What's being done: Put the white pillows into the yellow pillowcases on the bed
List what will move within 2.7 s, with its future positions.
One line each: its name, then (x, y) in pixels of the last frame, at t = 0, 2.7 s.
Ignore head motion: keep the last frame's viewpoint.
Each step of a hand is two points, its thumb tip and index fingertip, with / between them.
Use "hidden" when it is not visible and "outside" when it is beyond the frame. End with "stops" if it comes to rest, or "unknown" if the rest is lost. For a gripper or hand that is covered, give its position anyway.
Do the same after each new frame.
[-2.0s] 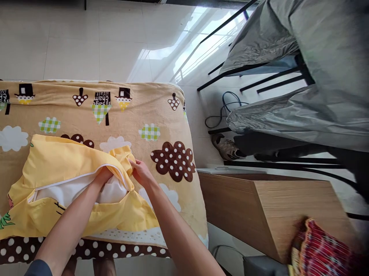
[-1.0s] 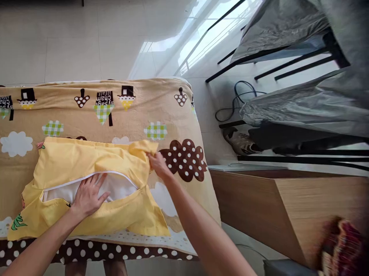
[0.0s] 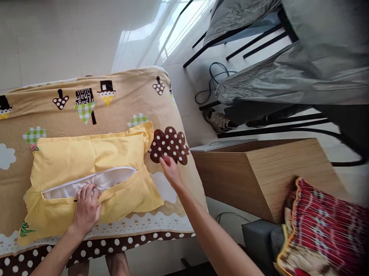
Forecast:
yellow pillowcase: (92, 175) (107, 175)
right hand: (159, 157)/(159, 158) (172, 210)/(170, 198)

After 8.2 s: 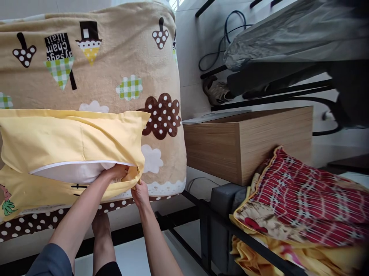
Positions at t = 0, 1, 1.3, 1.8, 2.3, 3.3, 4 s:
yellow pillowcase: (75, 157) (81, 155) (82, 157) (82, 156) (84, 156) (76, 156) (79, 157)
right hand: (128, 178)/(128, 176) (144, 180)/(142, 179) (143, 185)/(140, 185) (133, 172)/(133, 171) (134, 153)/(134, 151) (64, 171)/(59, 167) (45, 165)/(43, 152)

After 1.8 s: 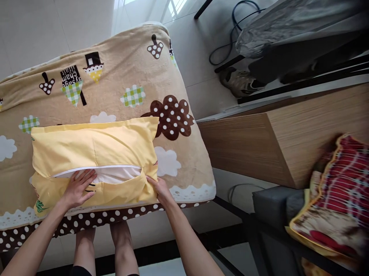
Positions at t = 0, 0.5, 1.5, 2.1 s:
left hand: (92, 191)/(96, 174) (93, 193)/(97, 178) (71, 182)/(75, 182) (45, 158)/(50, 150)
right hand: (146, 176)/(147, 176) (145, 157)/(146, 156) (80, 175)/(76, 172) (65, 170)/(63, 159)

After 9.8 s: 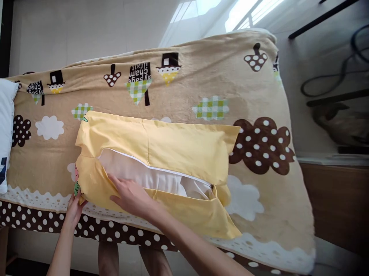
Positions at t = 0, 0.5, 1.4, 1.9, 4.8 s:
yellow pillowcase: (151, 167) (139, 167) (139, 168) (139, 168) (126, 170)
white pillow: (150, 178) (131, 181) (129, 186) (129, 187) (122, 186)
left hand: (80, 190)/(80, 187) (52, 169)/(47, 170) (65, 176)/(64, 181) (67, 174)/(65, 179) (68, 167)/(66, 177)
right hand: (112, 192)/(108, 178) (88, 208)/(78, 180) (68, 180)/(68, 182) (73, 164)/(68, 161) (195, 198)/(197, 204)

